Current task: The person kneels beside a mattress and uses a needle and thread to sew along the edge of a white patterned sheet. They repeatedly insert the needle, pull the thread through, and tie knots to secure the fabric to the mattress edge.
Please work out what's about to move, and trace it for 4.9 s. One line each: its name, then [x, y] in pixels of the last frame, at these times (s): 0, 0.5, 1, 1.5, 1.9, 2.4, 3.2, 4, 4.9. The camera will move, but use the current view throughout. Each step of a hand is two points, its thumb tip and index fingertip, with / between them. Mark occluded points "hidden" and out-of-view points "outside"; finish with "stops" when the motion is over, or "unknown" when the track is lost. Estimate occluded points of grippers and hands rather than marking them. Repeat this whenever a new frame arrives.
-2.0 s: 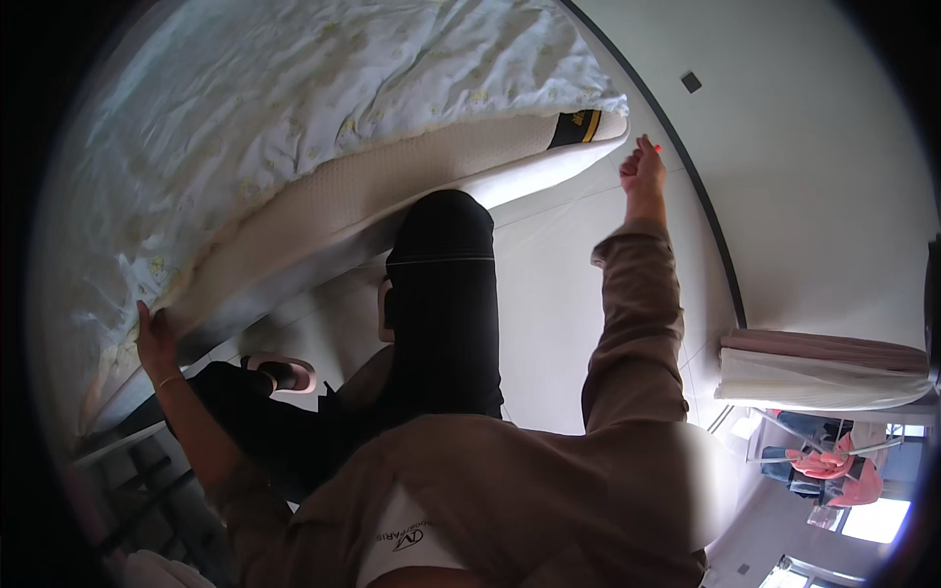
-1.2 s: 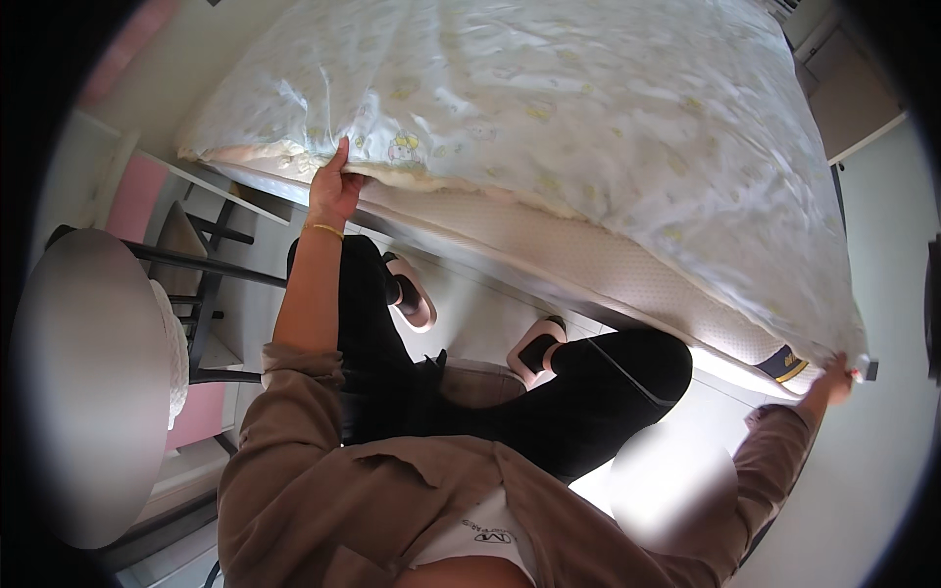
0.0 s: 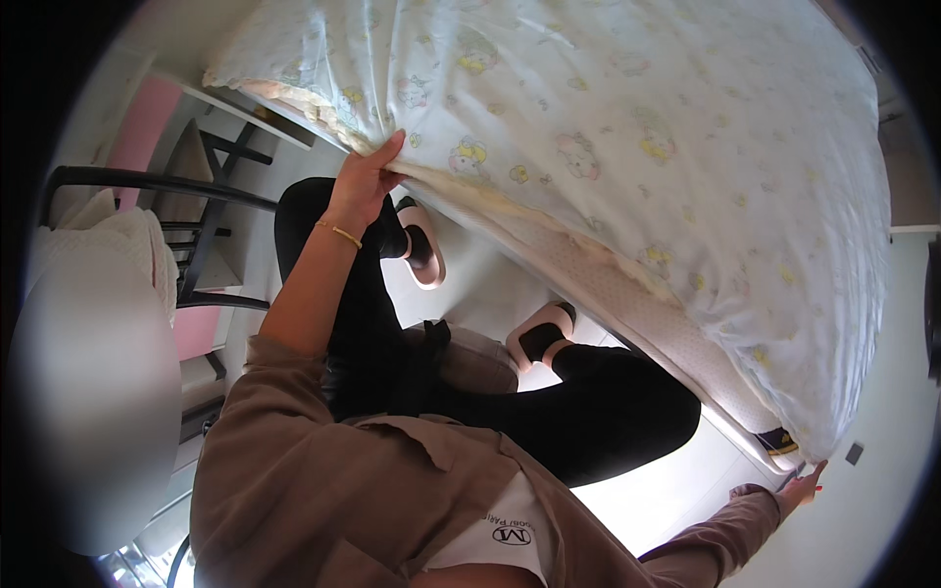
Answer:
white patterned quilt sheet: [617, 140] [560, 107] [521, 100] [507, 61] [434, 31] [432, 29] [435, 39] [429, 41] [401, 27]
left hand: [398, 133]/[401, 129] [347, 112]/[350, 105] [328, 95]/[342, 93] [337, 95]/[343, 94] [272, 82]/[289, 82] [271, 71]/[277, 75] [279, 75]/[284, 79] [279, 84]/[275, 92] [323, 114]/[310, 102]
right hand: [824, 463]/[816, 471] [748, 259]/[759, 258] [603, 217]/[614, 213] [505, 180]/[519, 147] [516, 170]/[527, 145] [520, 170]/[532, 148] [524, 169]/[537, 147] [517, 168]/[526, 147] [353, 84]/[371, 85]

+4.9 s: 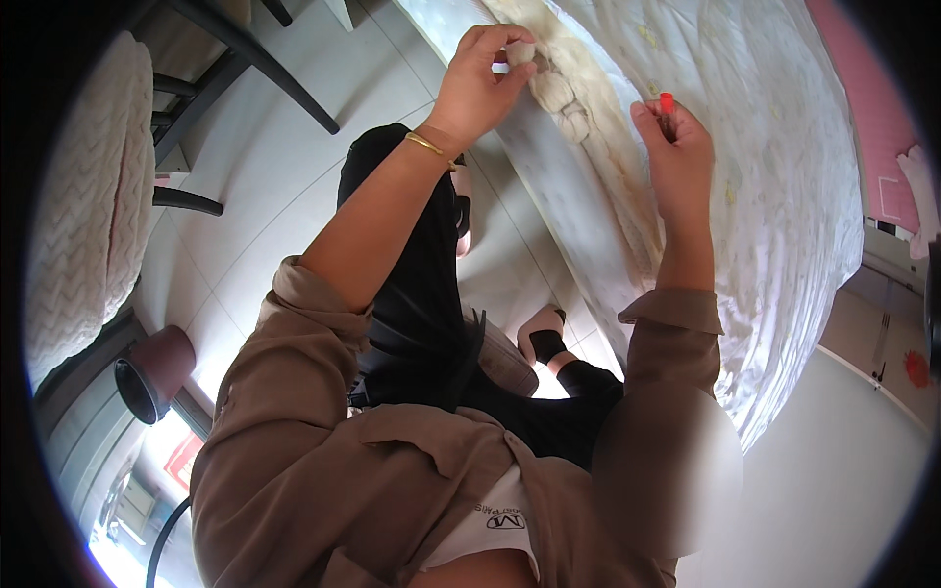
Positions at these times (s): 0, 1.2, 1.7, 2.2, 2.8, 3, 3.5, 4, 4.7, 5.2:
white patterned quilt sheet: [743, 154] [763, 160] [760, 158] [752, 153] [754, 161] [740, 162] [710, 107] [682, 59] [719, 98] [710, 118]
left hand: [540, 70]/[531, 40] [595, 37]/[586, 30] [575, 25]/[573, 14] [560, 115]/[555, 92] [616, 96]/[612, 98] [584, 74]/[588, 77] outside outside outside outside
right hand: [637, 108]/[638, 116] [667, 116]/[670, 122] [638, 119]/[640, 127] [638, 114]/[640, 122] [636, 119]/[641, 123] [609, 122]/[618, 121] [589, 132]/[594, 114] [587, 137]/[595, 112] [621, 138]/[624, 119] [606, 133]/[601, 94]

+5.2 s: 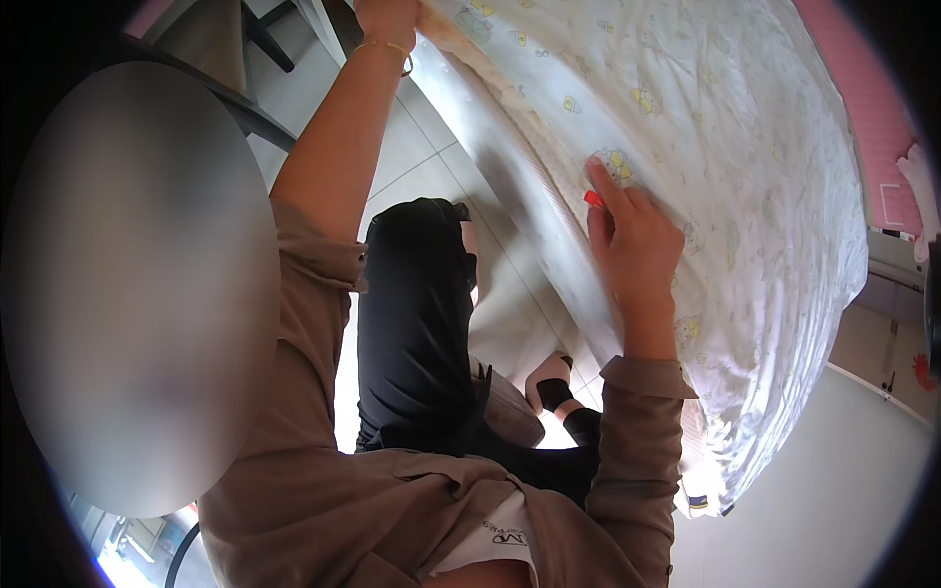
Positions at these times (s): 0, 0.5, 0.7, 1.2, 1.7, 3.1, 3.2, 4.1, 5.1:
white patterned quilt sheet: [706, 176] [718, 186] [723, 190] [730, 196] [730, 227] [750, 267] [738, 261] [708, 296] [724, 300]
left hand: outside [462, 41]/[476, 50] [565, 104]/[552, 106] [566, 116]/[548, 122] [558, 118]/[538, 123] [604, 192]/[587, 188] [603, 190]/[584, 185] [606, 217]/[602, 215] [606, 212]/[599, 211]
right hand: [599, 204]/[593, 165] [579, 195]/[586, 149] [568, 194]/[579, 141] [574, 217]/[588, 153] [622, 256]/[624, 231] [614, 265]/[626, 239] [654, 262]/[665, 247] [757, 317]/[745, 306] [629, 296]/[641, 291]

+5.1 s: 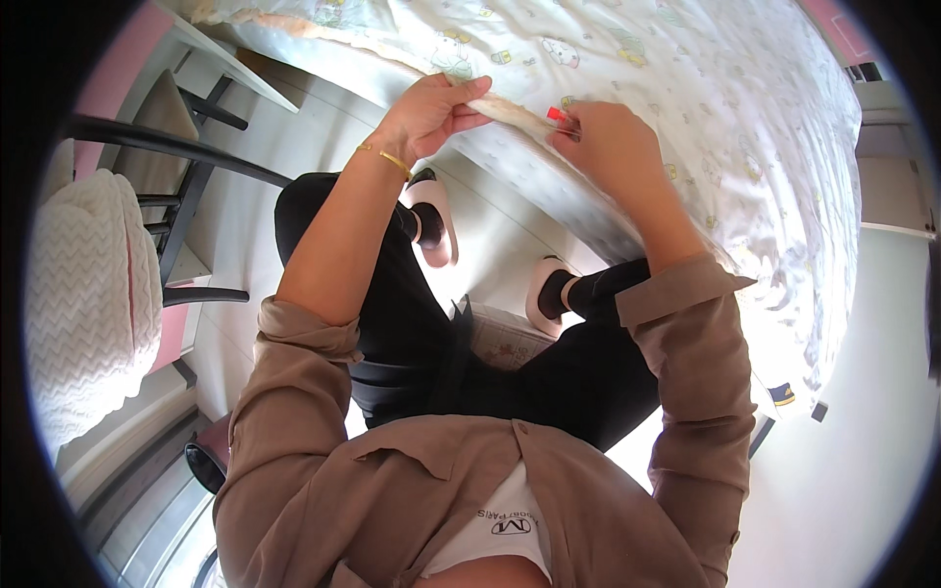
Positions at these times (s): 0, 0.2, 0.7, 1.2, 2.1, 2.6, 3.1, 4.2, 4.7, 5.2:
white patterned quilt sheet: [662, 103] [664, 104] [658, 105] [675, 115] [612, 94] [691, 132] [644, 126] [680, 125] [617, 53] [623, 58]
left hand: [487, 76]/[493, 86] [485, 79]/[488, 85] [490, 78]/[497, 79] [488, 78]/[493, 85] [490, 76]/[489, 81] [490, 68]/[489, 74] [477, 85]/[476, 85] [510, 99]/[508, 107] [495, 71]/[498, 83] [494, 73]/[499, 79]
right hand: [557, 140]/[572, 135] [562, 123]/[578, 134] [523, 129]/[544, 129] [544, 96]/[563, 96] [579, 15]/[592, 8] [771, 11]/[786, 15] unknown

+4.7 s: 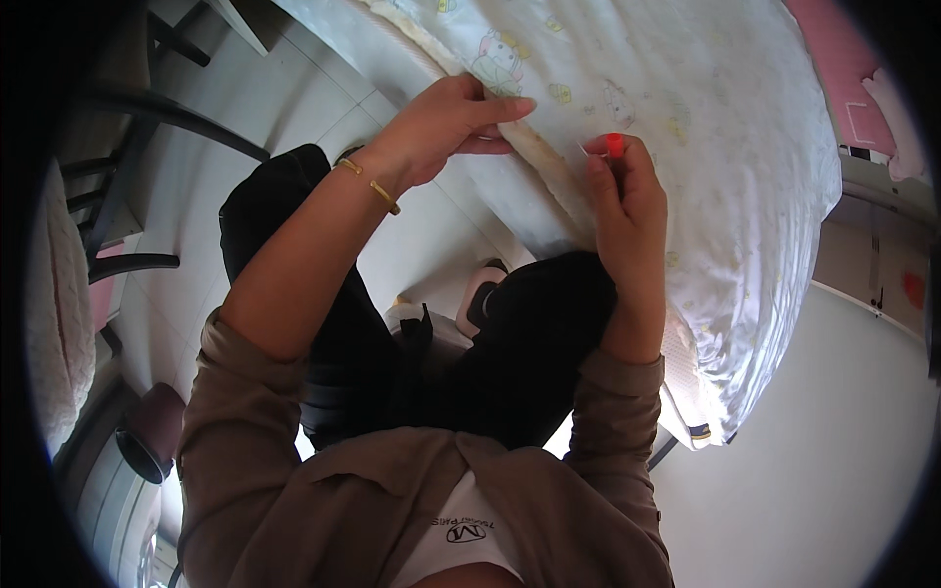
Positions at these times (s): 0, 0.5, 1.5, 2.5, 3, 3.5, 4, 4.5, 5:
white patterned quilt sheet: [676, 132] [681, 140] [687, 140] [700, 148] [704, 147] [694, 142] [691, 136] [690, 140] [698, 149]
sewing needle with thread: [584, 147] [566, 152] [545, 134] [536, 120] [557, 123] [565, 140] [560, 133] [546, 134] hidden
left hand: [539, 102]/[526, 104] [536, 102]/[527, 100] [528, 109]/[516, 96] [522, 108]/[510, 95] [531, 105]/[511, 98] [531, 107]/[505, 101] [531, 105]/[504, 96] [532, 110]/[502, 101] [537, 115]/[496, 111]
right hand: [596, 156]/[598, 155] [584, 162]/[584, 155] [569, 151]/[566, 140] [550, 134]/[557, 127] [556, 148]/[582, 133] [594, 169]/[590, 155] [584, 159]/[582, 149] [568, 150]/[567, 146] [556, 135]/[553, 136]

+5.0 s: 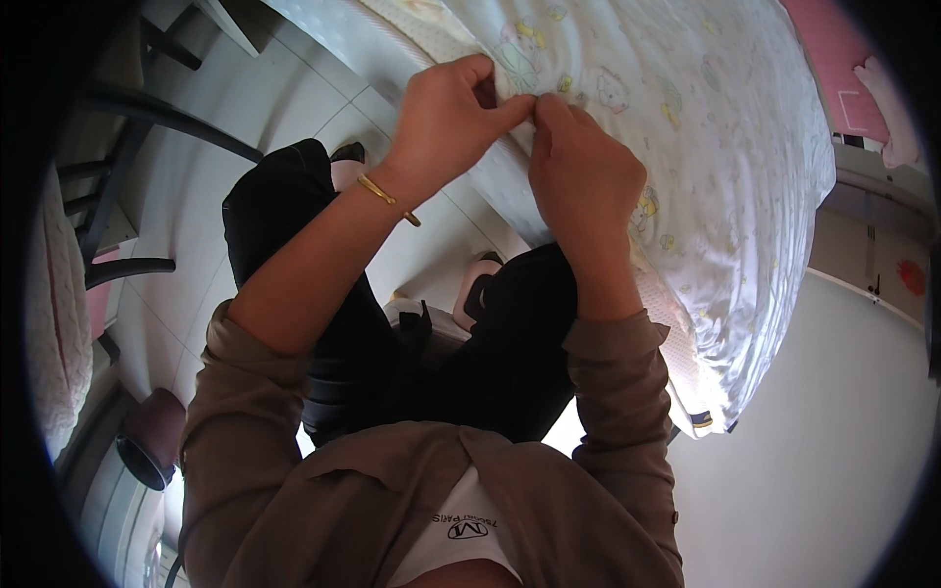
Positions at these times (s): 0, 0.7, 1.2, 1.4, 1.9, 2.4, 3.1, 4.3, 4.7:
white patterned quilt sheet: [691, 132] [693, 121] [692, 108] [693, 103] [693, 107] [692, 108] [646, 7] [671, 67] [667, 78]
left hand: [531, 104]/[490, 101] [517, 54]/[517, 62] [516, 60]/[522, 71] [520, 60]/[526, 71] [524, 57]/[519, 68] [518, 59]/[516, 71] [514, 70]/[513, 76] [514, 69]/[504, 75] [514, 71]/[504, 74]
right hand: [550, 122]/[547, 123] [565, 121]/[563, 117] [570, 111]/[565, 111] [568, 111]/[566, 112] [569, 113]/[566, 112] [569, 110]/[565, 110] [568, 111]/[564, 109] [562, 104]/[557, 101] [560, 112]/[555, 108]

